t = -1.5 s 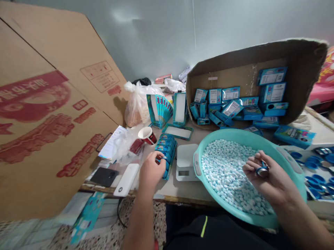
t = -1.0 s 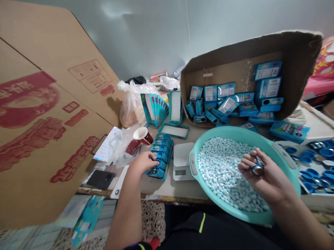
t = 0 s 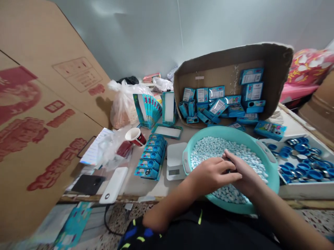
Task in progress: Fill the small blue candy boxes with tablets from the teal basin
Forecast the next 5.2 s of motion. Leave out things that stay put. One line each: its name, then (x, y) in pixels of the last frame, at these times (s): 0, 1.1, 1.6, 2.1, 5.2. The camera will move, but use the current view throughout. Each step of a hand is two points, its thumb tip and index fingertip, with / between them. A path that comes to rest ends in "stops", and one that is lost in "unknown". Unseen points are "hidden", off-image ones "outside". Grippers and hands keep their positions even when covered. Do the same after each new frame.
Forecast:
shallow teal display tray with white inside: (168, 131) (168, 131) (168, 131) (168, 131) (151, 150)
round blue cap: hidden (226, 182) (211, 184) (148, 172) hidden
left hand: (234, 177)/(240, 176) (226, 187)/(227, 180) (206, 181)/(219, 178) (145, 172)/(146, 170) (136, 170)/(141, 167)
right hand: (221, 149)/(224, 157) (248, 139)/(246, 149) unknown

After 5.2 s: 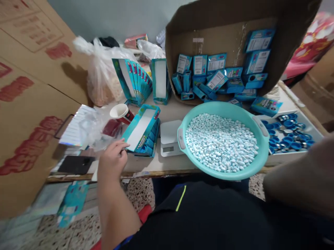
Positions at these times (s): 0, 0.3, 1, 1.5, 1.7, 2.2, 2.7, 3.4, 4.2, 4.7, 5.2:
small blue candy box: hidden hidden hidden hidden (211, 88) (221, 77) (210, 127) (204, 116) (202, 112) (204, 113) (205, 117)
left hand: (125, 150)/(131, 146) (139, 147)/(128, 133) (143, 145)/(130, 135) (142, 147)/(129, 138) (143, 146)/(131, 138) (144, 146)/(127, 134) (211, 139)/(205, 106) unknown

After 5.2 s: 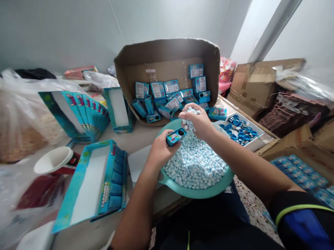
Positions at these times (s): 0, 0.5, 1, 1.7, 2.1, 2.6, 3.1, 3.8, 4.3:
left hand: (180, 143)/(176, 135) (182, 144)/(179, 134) (183, 144)/(177, 132) (183, 144)/(179, 132) (182, 143)/(179, 132) (182, 143)/(179, 135) (182, 143)/(184, 138) (179, 141)/(181, 132) (175, 140)/(171, 131)
right hand: (179, 115)/(185, 113) (176, 117)/(181, 116) (178, 118)/(183, 117) (184, 108)/(182, 121) (181, 111)/(182, 125) (176, 121)/(180, 133) (181, 115)/(180, 128) (183, 112)/(179, 126) (181, 115)/(174, 127)

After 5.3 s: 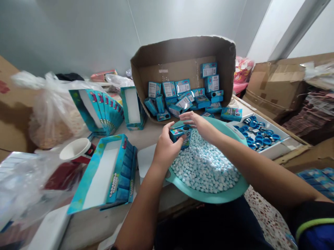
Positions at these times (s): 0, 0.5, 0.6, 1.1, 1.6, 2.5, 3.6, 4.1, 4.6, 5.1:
small blue candy box: (180, 135) (175, 133) (176, 132) (179, 133) (189, 136) (187, 141) (185, 139) (184, 140) (184, 139) (183, 136)
left hand: (184, 136)/(174, 123) (177, 130)/(169, 121) (177, 130)/(170, 122) (181, 133)/(174, 124) (191, 141)/(189, 129) (191, 140)/(194, 132) (185, 137)/(187, 128) (186, 138)/(186, 129) (186, 138)/(189, 131) (186, 139)/(176, 122)

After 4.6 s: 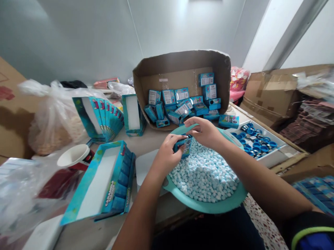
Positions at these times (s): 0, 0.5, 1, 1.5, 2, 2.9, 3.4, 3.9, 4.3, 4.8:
small blue candy box: (183, 146) (182, 144) (180, 138) (142, 157) (146, 160) (147, 155) (187, 145) stops
left hand: (185, 146)/(188, 138) (185, 146)/(176, 129) (183, 142)/(172, 127) (139, 154)/(132, 144) (130, 154)/(132, 148) (153, 157)/(135, 141) (195, 151)/(189, 139) (195, 152)/(190, 142) stops
right hand: (192, 134)/(185, 126) (191, 130)/(182, 124) (191, 130)/(183, 127) (175, 174)/(173, 154) (178, 173)/(176, 160) (186, 130)/(187, 134) (204, 112)/(204, 114) (197, 113)/(197, 119) (195, 117)/(194, 123) (192, 118)/(194, 127)

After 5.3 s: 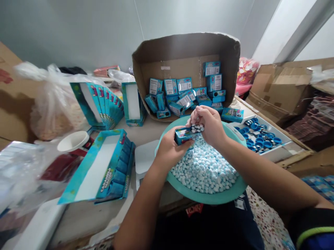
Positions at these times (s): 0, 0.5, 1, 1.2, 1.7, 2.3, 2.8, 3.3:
small blue candy box: (185, 135) (187, 136) (183, 135) (182, 135) (137, 136) (152, 152) stops
left hand: (194, 141)/(189, 130) (195, 141)/(186, 130) (191, 137)/(181, 127) (190, 137)/(181, 126) (144, 135)/(129, 123) (140, 142)/(135, 138) outside outside/(1, 240)
right hand: (195, 106)/(198, 119) (192, 108)/(190, 121) (197, 104)/(188, 122) (194, 107)/(185, 121) (173, 149)/(176, 142) (181, 154)/(181, 151) (182, 153)/(183, 155) (186, 153)/(182, 155)

